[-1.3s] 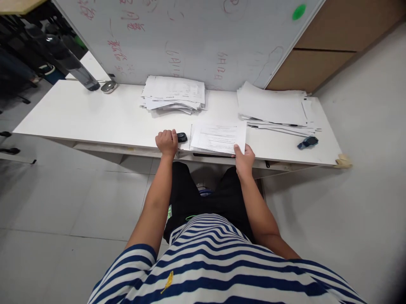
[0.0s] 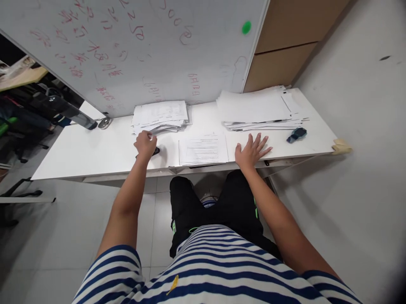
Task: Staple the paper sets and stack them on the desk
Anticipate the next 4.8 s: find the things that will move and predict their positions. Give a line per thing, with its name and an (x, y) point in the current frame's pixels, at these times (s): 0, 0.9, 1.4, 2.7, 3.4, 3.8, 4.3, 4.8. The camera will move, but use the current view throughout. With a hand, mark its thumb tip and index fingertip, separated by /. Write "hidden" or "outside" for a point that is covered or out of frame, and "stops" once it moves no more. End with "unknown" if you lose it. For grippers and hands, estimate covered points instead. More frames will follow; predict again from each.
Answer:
paper set with sparse centered text: (161, 113) (160, 105) (165, 102) (202, 143) (200, 153) (201, 149) (204, 145) (206, 147)
left hand: (155, 137)/(153, 136) (159, 115)/(154, 110) (172, 114)/(161, 111) (187, 156)/(194, 145) (165, 168)/(190, 155) (175, 163)/(175, 152) (185, 149)/(185, 148) (193, 147)/(193, 145)

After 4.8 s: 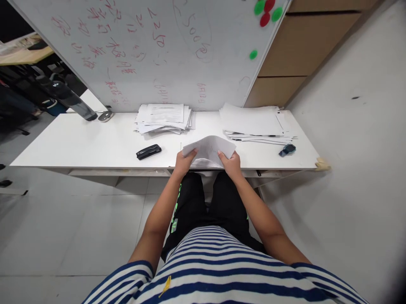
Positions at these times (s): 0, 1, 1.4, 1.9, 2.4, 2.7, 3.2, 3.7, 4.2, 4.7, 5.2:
black stapler: (148, 152) (148, 152) (152, 152) (159, 159) (161, 160) (158, 161) (161, 160) (158, 152) stops
paper set with sparse centered text: (208, 150) (207, 173) (201, 173) (185, 164) (184, 165) (184, 167) (181, 161) (223, 165) (221, 170) (206, 153) (206, 152)
left hand: (197, 148)/(196, 147) (177, 155)/(175, 153) (156, 155)/(152, 151) (162, 161)/(160, 156) (165, 141)/(164, 143) (173, 145)/(168, 143) (158, 153)/(157, 149) (161, 149)/(156, 151) stops
right hand: (218, 151)/(219, 148) (218, 180)/(219, 175) (212, 180)/(213, 177) (196, 170)/(196, 166) (196, 168)/(195, 166) (195, 170)/(195, 169) (195, 166)/(193, 167) (238, 174)/(237, 176) (236, 179)/(235, 181) (222, 155)/(229, 152) (245, 152)/(247, 148)

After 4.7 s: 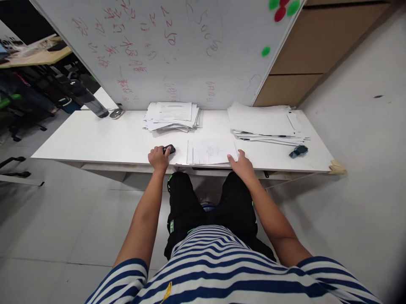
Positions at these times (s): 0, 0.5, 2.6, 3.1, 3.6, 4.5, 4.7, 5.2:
paper set with blank white face: (172, 112) (172, 112) hidden (184, 113) (180, 110) (176, 88) (198, 107) (210, 149)
right hand: (229, 155)/(237, 152) (253, 152)/(256, 148) (255, 149)/(256, 146) (255, 150)/(255, 147) (255, 150)/(255, 147) (255, 150)/(254, 146) (249, 145)/(247, 142) (234, 159)/(225, 155)

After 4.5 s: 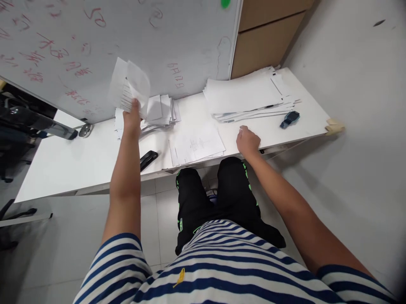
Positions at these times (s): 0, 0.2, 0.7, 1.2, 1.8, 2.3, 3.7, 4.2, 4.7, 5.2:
black stapler: (147, 160) (147, 160) (147, 160) (147, 160) (147, 160) (147, 160) (152, 161) (154, 163) (153, 165) (154, 166)
paper set with blank white face: (130, 86) (155, 106) (184, 151) (186, 156) (190, 150) (189, 144) (202, 174) (187, 168) (179, 172) (180, 170)
left hand: (134, 97)/(134, 98) (141, 125)/(159, 115) (163, 163)/(169, 149) (159, 174)/(164, 161) (174, 163)/(174, 158) (181, 148)/(183, 149) (155, 162)/(151, 160) (157, 165)/(153, 161) (159, 168)/(154, 161) (156, 145)/(153, 146)
right hand: (241, 131)/(241, 127) (232, 130)/(231, 125) (212, 159)/(205, 153) (208, 158)/(210, 149) (209, 148)/(211, 138) (203, 146)/(206, 145) (217, 179)/(217, 169) (200, 173)/(202, 164) (192, 175)/(194, 167) (194, 171)/(195, 168)

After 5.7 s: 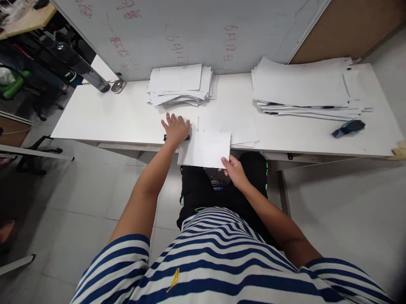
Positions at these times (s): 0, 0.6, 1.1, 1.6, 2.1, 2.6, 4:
black stapler: (178, 138) (177, 137) (178, 141) (178, 141) (176, 126) stops
paper set with blank white face: (205, 149) (204, 149) (205, 149) (236, 132) (229, 128) (222, 125) (222, 125)
left hand: (188, 121)/(183, 119) (187, 116)/(181, 117) (169, 163)/(168, 156) (177, 150)/(170, 138) (176, 129)/(170, 123) stops
right hand: (220, 156)/(220, 160) (218, 157)/(219, 163) (218, 153)/(217, 157) (253, 141)/(250, 142) (249, 135)/(247, 135) (242, 134)/(252, 123) (191, 87)/(192, 88)

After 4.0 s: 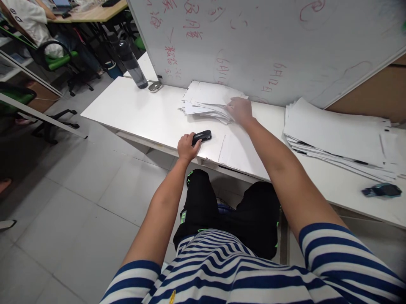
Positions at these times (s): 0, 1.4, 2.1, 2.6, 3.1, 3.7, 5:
black stapler: (200, 137) (207, 144) stops
paper set with dense text: (216, 95) (263, 177) (256, 172) (252, 175) (257, 173) (260, 150) (241, 168)
left hand: (200, 140)/(195, 135) (221, 150)/(215, 136) (233, 172)/(231, 166) (239, 180)/(234, 170) (241, 174)/(236, 168) (245, 151)/(240, 149) (209, 147)/(205, 141)
right hand: (227, 106)/(226, 106) (309, 171)/(293, 169) (296, 190)/(283, 177) (283, 187)/(280, 174) (279, 188)/(281, 177) (276, 156)/(278, 149) (258, 180)/(254, 176)

